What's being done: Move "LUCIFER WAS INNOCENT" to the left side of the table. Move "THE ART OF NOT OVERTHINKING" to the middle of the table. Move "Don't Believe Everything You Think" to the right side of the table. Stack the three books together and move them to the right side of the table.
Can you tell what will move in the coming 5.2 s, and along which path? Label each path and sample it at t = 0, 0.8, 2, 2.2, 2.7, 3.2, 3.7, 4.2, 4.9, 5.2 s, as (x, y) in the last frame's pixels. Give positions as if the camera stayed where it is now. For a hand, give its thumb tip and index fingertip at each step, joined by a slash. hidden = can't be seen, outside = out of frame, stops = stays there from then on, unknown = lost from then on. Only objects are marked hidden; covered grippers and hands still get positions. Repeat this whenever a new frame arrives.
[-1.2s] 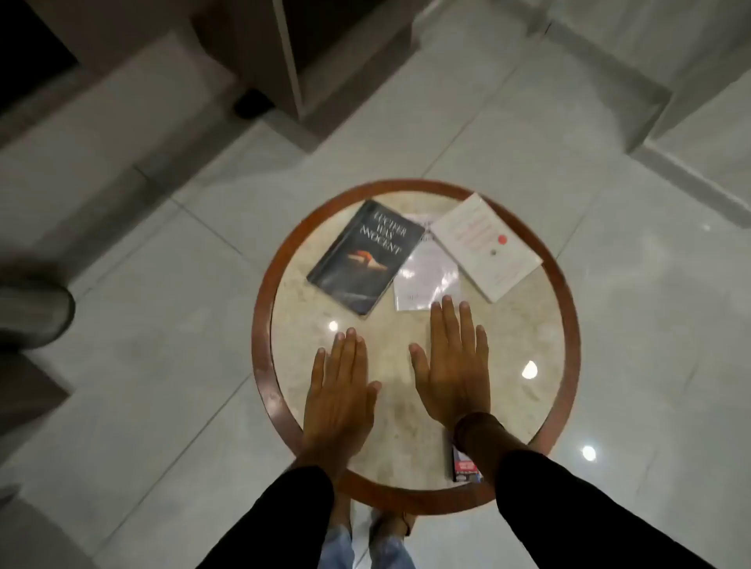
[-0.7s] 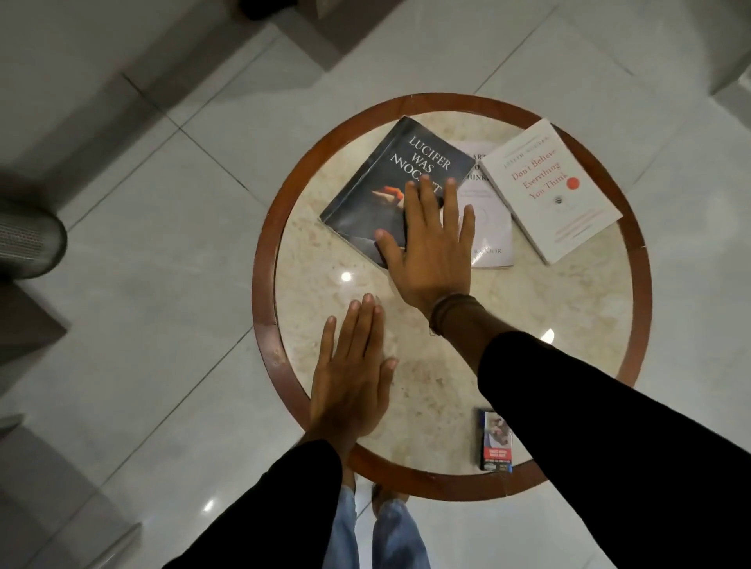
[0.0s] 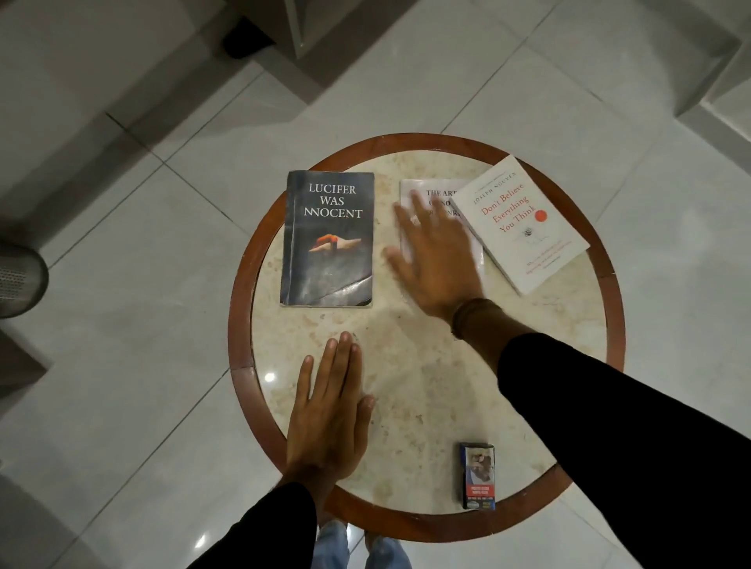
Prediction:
pale pink book "The Art of Not Overthinking": (441, 229) (442, 239) (445, 229) (363, 229) (330, 238) (327, 239) (327, 239) hidden hidden hidden
white book "Don't Believe Everything You Think": (520, 223) (551, 238) (543, 237) (543, 237) (543, 237) (546, 240) (509, 246) (323, 229) (325, 234) (329, 235)
left hand: (367, 392)/(350, 343) (370, 392)/(350, 346) (365, 391)/(350, 344) (366, 391)/(352, 346) (366, 392)/(352, 346) (365, 396)/(350, 347) (366, 392)/(350, 345) (367, 392)/(352, 345) (292, 239)/(267, 235) (315, 239)/(285, 225)
right hand: (389, 247)/(403, 202) (477, 245)/(508, 238) (473, 253)/(474, 236) (400, 252)/(397, 236) (374, 238)/(393, 237) (534, 270)/(579, 263) (533, 272)/(535, 265) (360, 254)/(358, 243) (350, 233)/(387, 225) (345, 239)/(374, 230)

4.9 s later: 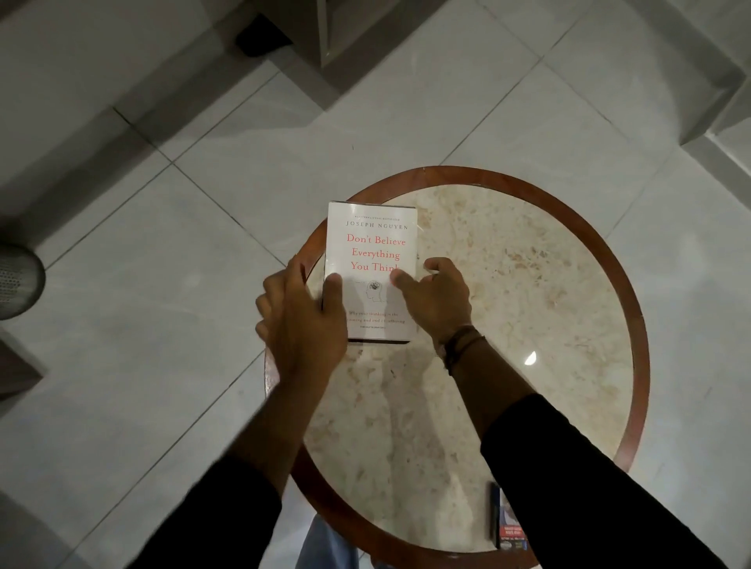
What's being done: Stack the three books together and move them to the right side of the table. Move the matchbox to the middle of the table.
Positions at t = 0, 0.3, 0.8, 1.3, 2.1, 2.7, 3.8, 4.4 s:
black book "Lucifer Was Innocent": hidden hidden (377, 259) (392, 226) (595, 296) (537, 346) stops
pale pink book "The Art of Not Overthinking": hidden hidden (377, 275) (388, 241) hidden hidden hidden hidden
white book "Don't Believe Everything You Think": (372, 272) (373, 271) (376, 292) (387, 280) (582, 363) stops
small printed matchbox: (508, 520) (508, 520) (508, 520) (508, 520) (508, 520) (508, 520) (434, 403) (389, 310)
left hand: (339, 277)/(309, 268) (357, 273)/(324, 256) (349, 293)/(336, 261) (356, 287)/(335, 252) (555, 373)/(539, 339) (516, 386)/(491, 346) (354, 387)/(339, 340) (354, 390)/(340, 342)
right hand: (394, 270)/(426, 260) (387, 274)/(413, 265) (407, 296)/(415, 267) (414, 291)/(428, 258) (601, 372)/(599, 363) (647, 417)/(653, 423) (409, 407)/(430, 386) (367, 315)/(396, 294)

